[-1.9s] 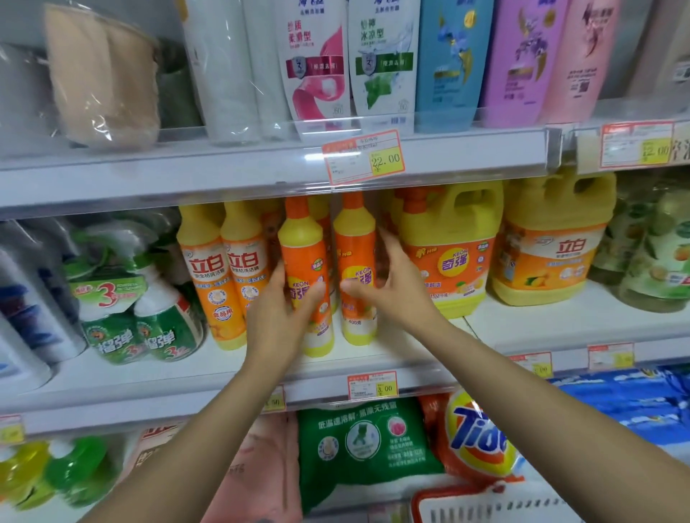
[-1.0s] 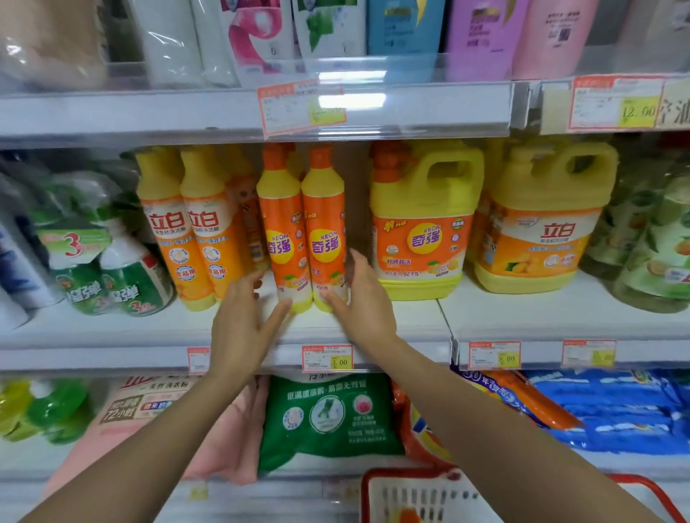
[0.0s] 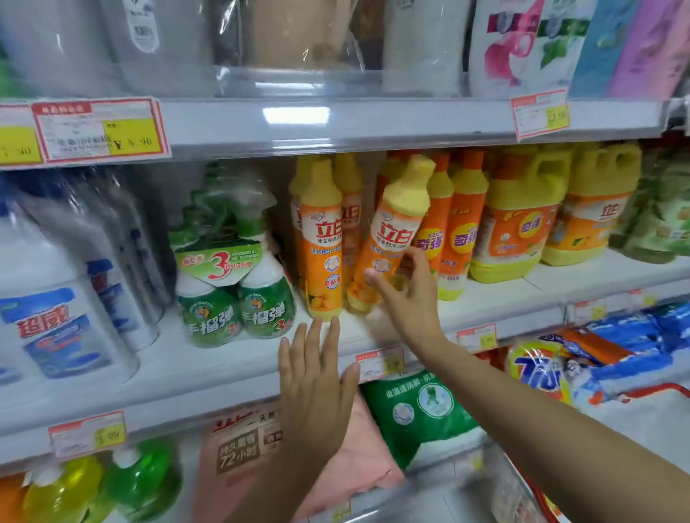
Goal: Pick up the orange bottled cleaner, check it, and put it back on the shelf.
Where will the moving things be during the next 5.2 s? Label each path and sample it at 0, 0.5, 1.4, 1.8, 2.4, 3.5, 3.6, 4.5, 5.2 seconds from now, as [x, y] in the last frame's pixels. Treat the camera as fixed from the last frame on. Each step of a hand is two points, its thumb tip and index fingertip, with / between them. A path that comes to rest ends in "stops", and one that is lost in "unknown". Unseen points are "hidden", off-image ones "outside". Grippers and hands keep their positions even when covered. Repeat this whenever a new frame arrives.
slim orange Liby bottle with yellow cap: [388, 237] [439, 309] [544, 467] [522, 510] outside hidden hidden hidden outside
slim orange Liby bottle with yellow cap: [322, 239] [322, 239] [322, 239] [322, 239] [322, 239] [322, 239] [321, 237] [480, 397] [431, 454]
left hand: [352, 360]/[332, 326] [429, 397]/[399, 329] outside/[475, 460] outside/[446, 486] outside [314, 398]/[312, 341] [316, 395]/[312, 340] [490, 461]/[470, 449] [356, 348]/[381, 352]
right hand: [368, 271]/[392, 252] [417, 319]/[447, 325] [520, 384]/[507, 371] [526, 368]/[496, 343] outside [321, 271]/[347, 244] [310, 271]/[334, 250] [478, 371]/[454, 364] [437, 503]/[423, 437]

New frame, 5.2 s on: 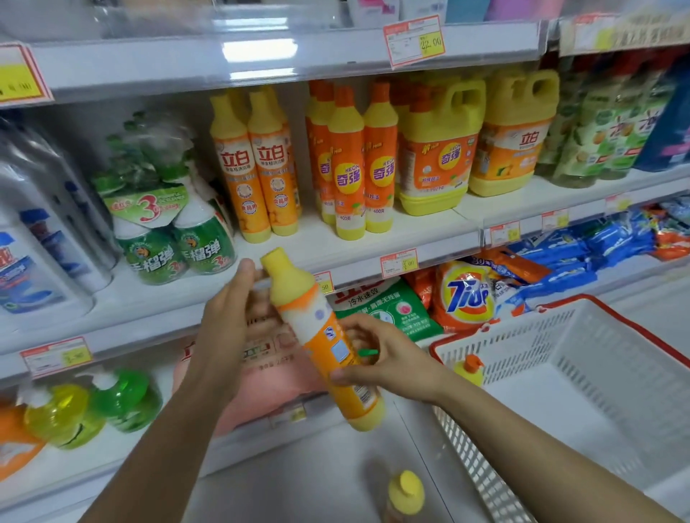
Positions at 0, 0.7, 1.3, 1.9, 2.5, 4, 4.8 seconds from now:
slim orange Liby bottle with yellow cap: [403, 500] [399, 507] outside [406, 522] stops
slim orange Liby bottle with yellow cap: [323, 340] [328, 457] outside outside stops
slim orange Liby bottle with yellow cap: [239, 170] [239, 170] [239, 170] [239, 170] [240, 168] [325, 430] [333, 477]
slim orange Liby bottle with yellow cap: [275, 164] [275, 164] [275, 164] [275, 164] [274, 163] [369, 390] [383, 406]
left hand: [254, 262]/[282, 266] [351, 433]/[325, 428] outside [315, 390]/[312, 382] [262, 191]/[223, 181] [336, 455]/[325, 414] [347, 498]/[330, 473]
right hand: [332, 375]/[330, 334] [394, 497]/[370, 453] [399, 515]/[388, 502] [355, 412]/[349, 398] [270, 193]/[288, 174] [365, 419]/[367, 386] [379, 434]/[384, 398]

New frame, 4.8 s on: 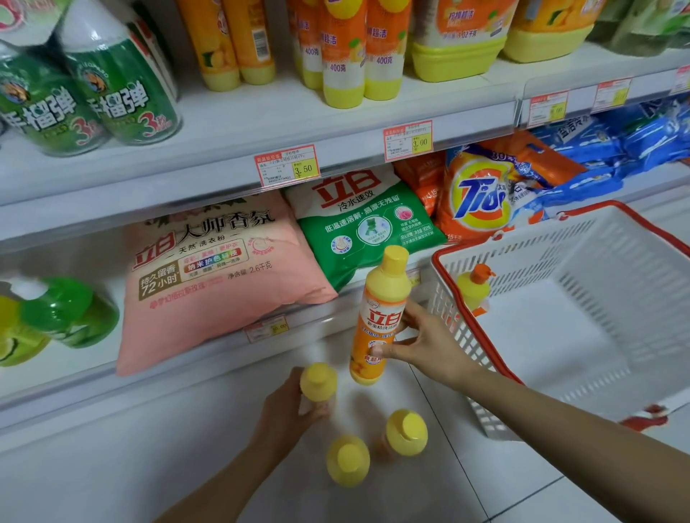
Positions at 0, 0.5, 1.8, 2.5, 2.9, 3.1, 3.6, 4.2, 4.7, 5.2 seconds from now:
slim orange Liby bottle with yellow cap: [319, 390] [317, 395] [317, 395] [320, 388] [313, 384] [300, 370] [286, 326] [313, 313] [305, 304] [284, 345]
slim orange Liby bottle with yellow cap: [379, 318] [386, 302] [383, 277] [393, 344] [368, 385] [367, 393] [360, 396] stops
left hand: [334, 410]/[316, 387] [328, 352]/[313, 316] [388, 298]/[378, 285] [334, 413]/[330, 350] [316, 371]/[313, 348] [281, 336]/[283, 319] [280, 258]/[276, 252] [302, 343]/[327, 329] [299, 332]/[311, 307] [290, 303]/[285, 268]
right hand: [373, 348]/[379, 311] [375, 331]/[382, 292] [420, 212]/[395, 202] [382, 321]/[390, 306] [364, 377]/[369, 354] [367, 394]/[365, 366] [297, 328]/[290, 301] [331, 244]/[349, 245] [317, 268]/[315, 242] [299, 350]/[289, 297]

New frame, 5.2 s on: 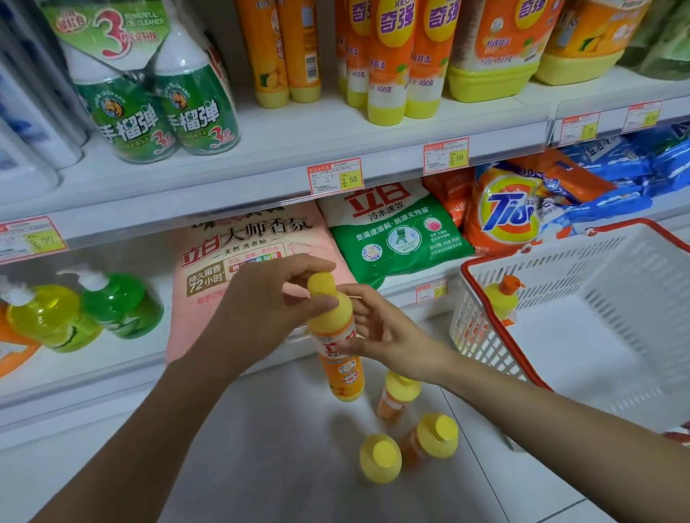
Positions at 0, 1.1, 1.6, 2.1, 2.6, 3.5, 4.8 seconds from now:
slim orange Liby bottle with yellow cap: [336, 338] [378, 405] [380, 408] [380, 408] [380, 408] [380, 408] hidden
slim orange Liby bottle with yellow cap: [398, 395] [416, 400] [422, 398] [422, 398] [422, 398] [422, 398] hidden
slim orange Liby bottle with yellow cap: [301, 47] [301, 47] [301, 47] outside outside [425, 199] outside
left hand: [340, 300]/[335, 269] [389, 411]/[379, 390] [289, 221]/[284, 195] [266, 207]/[258, 151] [258, 173]/[250, 133] [442, 300]/[386, 247] [270, 193]/[263, 148]
right hand: [340, 347]/[332, 297] [412, 406]/[404, 381] [364, 228]/[357, 219] [281, 34]/[321, 24] [289, 23]/[317, 54] [428, 173]/[407, 170] outside

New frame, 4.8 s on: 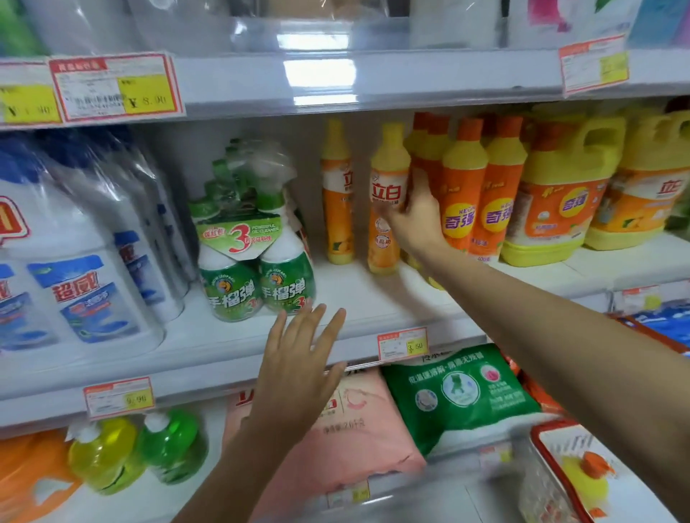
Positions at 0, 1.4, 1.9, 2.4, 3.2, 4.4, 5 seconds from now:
slim orange Liby bottle with yellow cap: [387, 199] [379, 176] [379, 176] [379, 176] [379, 176] [377, 192] [374, 195]
slim orange Liby bottle with yellow cap: [339, 194] [342, 202] [390, 252] [428, 324] [402, 278] [333, 198] [340, 195]
left hand: [341, 360]/[336, 314] [316, 363]/[318, 314] [415, 339]/[369, 291] [418, 401]/[433, 385] [414, 364]/[390, 296] [346, 234]/[315, 224] [366, 268]/[349, 234]
right hand: [372, 201]/[398, 173] [327, 236]/[362, 217] [370, 264]/[412, 263] [439, 328]/[445, 277] [395, 307]/[411, 258] [374, 230]/[394, 207] [382, 252]/[392, 222]

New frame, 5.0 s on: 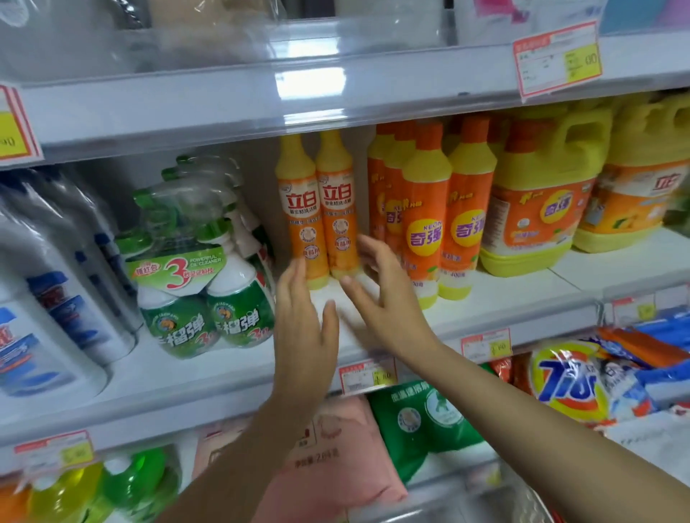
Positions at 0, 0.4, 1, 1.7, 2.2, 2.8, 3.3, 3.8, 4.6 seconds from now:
slim orange Liby bottle with yellow cap: hidden outside outside [276, 424] [286, 264] [308, 248] [305, 236] [303, 235] [302, 207]
slim orange Liby bottle with yellow cap: hidden outside outside [498, 439] [377, 256] [350, 242] [350, 232] [347, 225] [344, 215]
left hand: [325, 297]/[305, 259] outside outside [236, 509]/[240, 440] [269, 239]/[248, 202] [294, 194]/[277, 189] [315, 293]/[290, 265] [329, 297]/[283, 253] outside
right hand: [341, 278]/[354, 242] outside outside [560, 429]/[523, 359] [377, 197]/[388, 210] [331, 217]/[363, 171] [343, 287]/[366, 258] [339, 288]/[368, 248] outside

